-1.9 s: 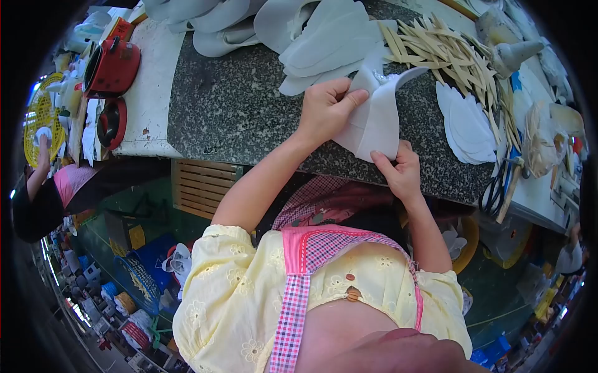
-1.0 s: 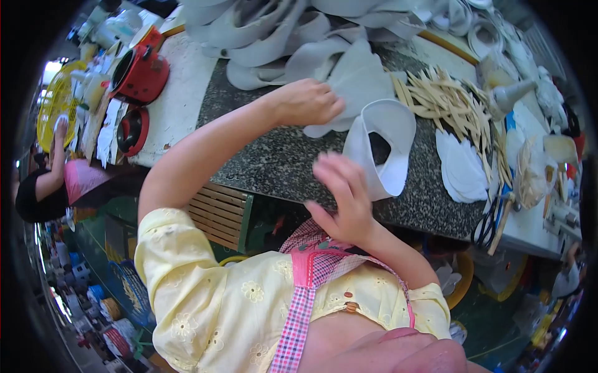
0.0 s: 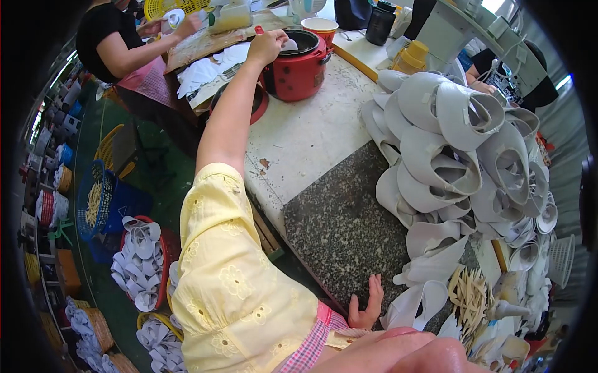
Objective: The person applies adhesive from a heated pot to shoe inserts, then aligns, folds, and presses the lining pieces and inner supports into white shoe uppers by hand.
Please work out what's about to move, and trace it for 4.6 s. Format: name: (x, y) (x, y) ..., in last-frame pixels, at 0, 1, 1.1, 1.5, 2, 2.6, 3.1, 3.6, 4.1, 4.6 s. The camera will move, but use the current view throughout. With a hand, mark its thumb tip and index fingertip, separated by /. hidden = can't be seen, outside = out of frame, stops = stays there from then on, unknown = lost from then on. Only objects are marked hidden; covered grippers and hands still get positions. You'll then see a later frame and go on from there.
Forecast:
white shoe upper with rhinestone bow: (415, 306) (415, 306) (415, 306) (415, 306) (415, 306) (414, 302) (400, 323) (407, 315) (397, 315) (409, 317)
flat white heel stiffener insert: (289, 44) (298, 34) (291, 32) (255, 48) (401, 257) (436, 322) (428, 347) (407, 343) hidden hidden
left hand: (283, 38)/(286, 37) (284, 20)/(278, 24) (271, 21)/(269, 25) (234, 57)/(240, 54) (358, 278)/(360, 276) (403, 318)/(395, 306) (399, 342)/(407, 332) (395, 327)/(411, 323) (391, 321)/(404, 315) (399, 319)/(410, 317)
right hand: (354, 298)/(371, 279) (350, 295)/(361, 278) (350, 295)/(360, 278) (364, 302)/(374, 291) (389, 275)/(414, 261) (425, 331)/(426, 330) (416, 347)/(422, 347) (398, 344)/(404, 343) (401, 333)/(406, 333) (398, 333)/(404, 333)

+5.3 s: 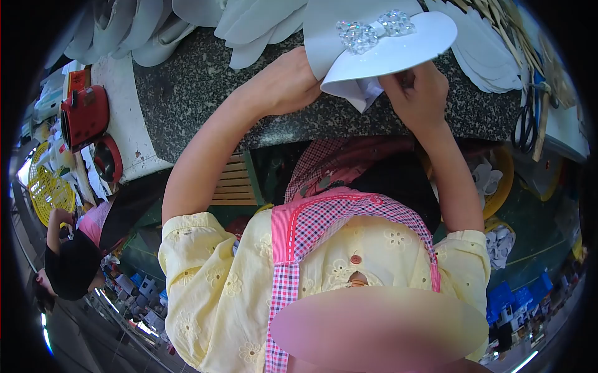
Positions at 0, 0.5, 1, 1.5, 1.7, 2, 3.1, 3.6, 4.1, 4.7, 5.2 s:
white shoe upper with rhinestone bow: (376, 48) (369, 45) (372, 78) (335, 95) (299, 51) (312, 60) (282, 93) (320, 62) (299, 79) (288, 89) (291, 88)
left hand: (324, 78)/(343, 64) (332, 74)/(340, 62) (313, 93)/(335, 76) (326, 211)/(325, 214) (314, 143)/(320, 137) (295, 124)/(307, 118) (301, 142)/(305, 125) (312, 128)/(314, 116) (304, 127)/(303, 119) (291, 140)/(299, 121) (305, 134)/(314, 114)
right hand: (381, 69)/(389, 54) (384, 60)/(396, 47) (384, 106)/(370, 77) (369, 91)/(347, 67) (338, 76)/(340, 57) (335, 109)/(326, 89) (314, 92)/(316, 85) (350, 72)/(342, 53) (340, 108)/(328, 101) (346, 108)/(330, 103) (347, 118)/(330, 105)

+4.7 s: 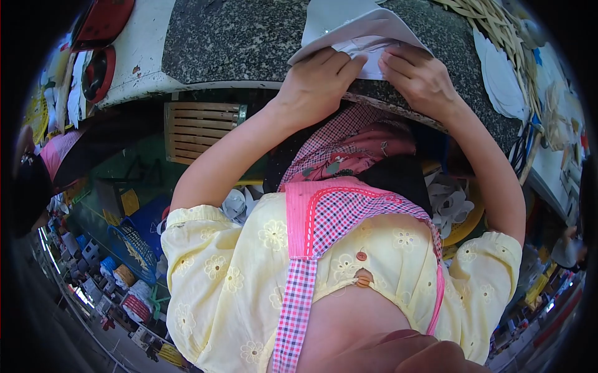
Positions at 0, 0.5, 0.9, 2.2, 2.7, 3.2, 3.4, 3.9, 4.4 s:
white shoe upper with rhinestone bow: (360, 37) (363, 37) (385, 25) (475, 41) (475, 40) (467, 30) (460, 30) (453, 44) (462, 30)
wooden-handled hammer: (531, 157) (531, 157) (531, 157) (531, 157) (531, 157) (531, 157) (531, 157) (531, 157) (540, 143)
left hand: (338, 84)/(359, 67) (357, 82)/(376, 66) (354, 73)/(374, 58) (479, 46)/(465, 25) (485, 56)/(465, 25) (482, 79)/(461, 29) (477, 67)/(452, 25) (464, 43)/(442, 25) (441, 51)/(450, 42)
right hand: (396, 77)/(387, 66) (394, 86)/(387, 67) (421, 70)/(421, 62) (495, 82)/(492, 49) (493, 83)/(491, 52) (478, 85)/(484, 59) (467, 79)/(473, 50) (461, 81)/(464, 49) (538, 140)/(547, 146)

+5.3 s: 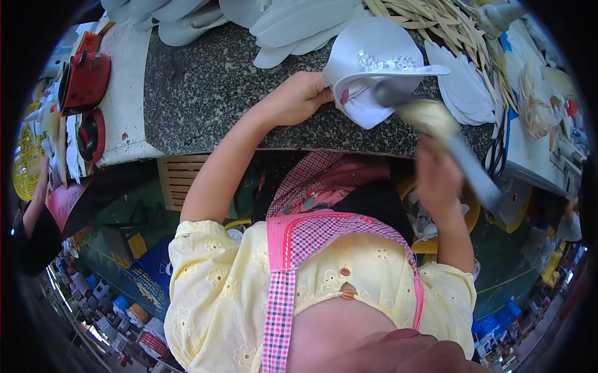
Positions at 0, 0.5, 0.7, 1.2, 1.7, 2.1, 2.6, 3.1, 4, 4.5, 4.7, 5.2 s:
white shoe upper with rhinestone bow: (376, 69) (370, 78) (378, 85) (387, 55) (440, 100) (415, 127) (420, 140) (454, 52) (386, 63) (351, 100) (340, 87) (332, 76)
wooden-handled hammer: (432, 129) (419, 122) (407, 120) (515, 142) (509, 151) stops
left hand: (337, 97)/(341, 92) (325, 100)/(339, 95) (329, 105)/(342, 100) (363, 45)/(375, 44) (357, 73)/(347, 63) (422, 164)/(420, 124) (427, 154)/(432, 130) (355, 57)/(336, 52) (346, 106)/(353, 90) (312, 104)/(324, 83) (304, 110)/(319, 84) (307, 113)/(321, 87)
right hand: (404, 151)/(410, 135) (403, 137)/(412, 125) (407, 140)/(418, 134) (510, 140)/(517, 143) (453, 126)/(442, 104) (441, 116)/(443, 123) (425, 79)/(427, 97) (479, 109)/(486, 94) (488, 84)/(492, 86) (376, 112)/(375, 108) (370, 102)/(370, 99) (358, 92)/(359, 85)

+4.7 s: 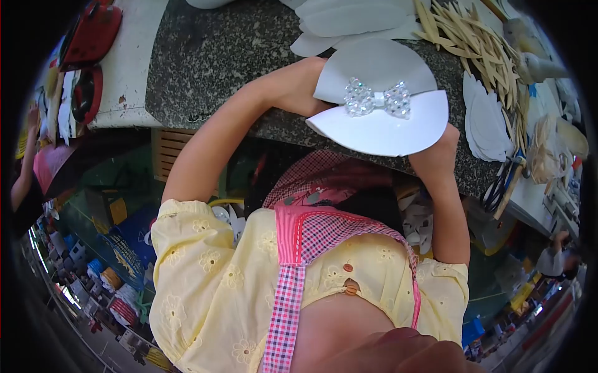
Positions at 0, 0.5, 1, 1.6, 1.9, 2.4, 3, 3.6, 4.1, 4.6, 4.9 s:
white shoe upper with rhinestone bow: (379, 98) (374, 84) (384, 89) (416, 87) (423, 88) (422, 83) (425, 96) (445, 140) (451, 146) (450, 124) (452, 130)
left hand: (337, 112)/(358, 89) (337, 116)/(358, 91) (334, 115)/(362, 95) (360, 115)/(368, 97) (368, 114)/(377, 97) (371, 116)/(381, 101) (368, 117)/(386, 98) (463, 105)/(458, 83) (435, 191)/(447, 154) (410, 163)/(413, 141) (401, 158)/(410, 142)
right hand: (405, 121)/(407, 118) (396, 108)/(399, 101) (390, 108)/(397, 101) (391, 102)/(393, 93) (394, 100)/(400, 92) (397, 101)/(402, 94) (400, 110)/(404, 97) (465, 169)/(455, 114) (476, 168)/(467, 127) (453, 159)/(452, 116) (437, 158)/(452, 124)

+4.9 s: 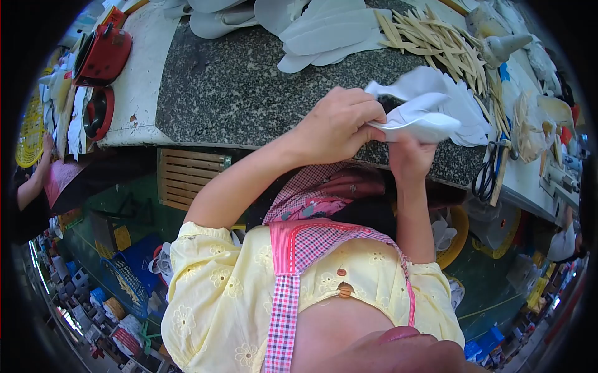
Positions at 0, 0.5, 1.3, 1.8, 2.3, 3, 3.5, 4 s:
white shoe upper with rhinestone bow: (415, 108) (402, 106) (391, 104) (385, 104) (379, 104) (383, 107) (377, 101) (391, 110)
left hand: (375, 141)/(379, 123) (371, 121)/(373, 101) (369, 140)/(368, 126) (376, 133)/(373, 116) (375, 116)/(365, 110) (370, 139)/(363, 129) (366, 137)/(366, 123) (363, 144)/(366, 137)
right hand: (408, 136)/(416, 106) (393, 136)/(405, 109) (388, 133)/(403, 110) (382, 137)/(399, 107) (386, 130)/(387, 105) (383, 133)/(401, 107) (382, 127)/(402, 103) (415, 131)/(416, 109)

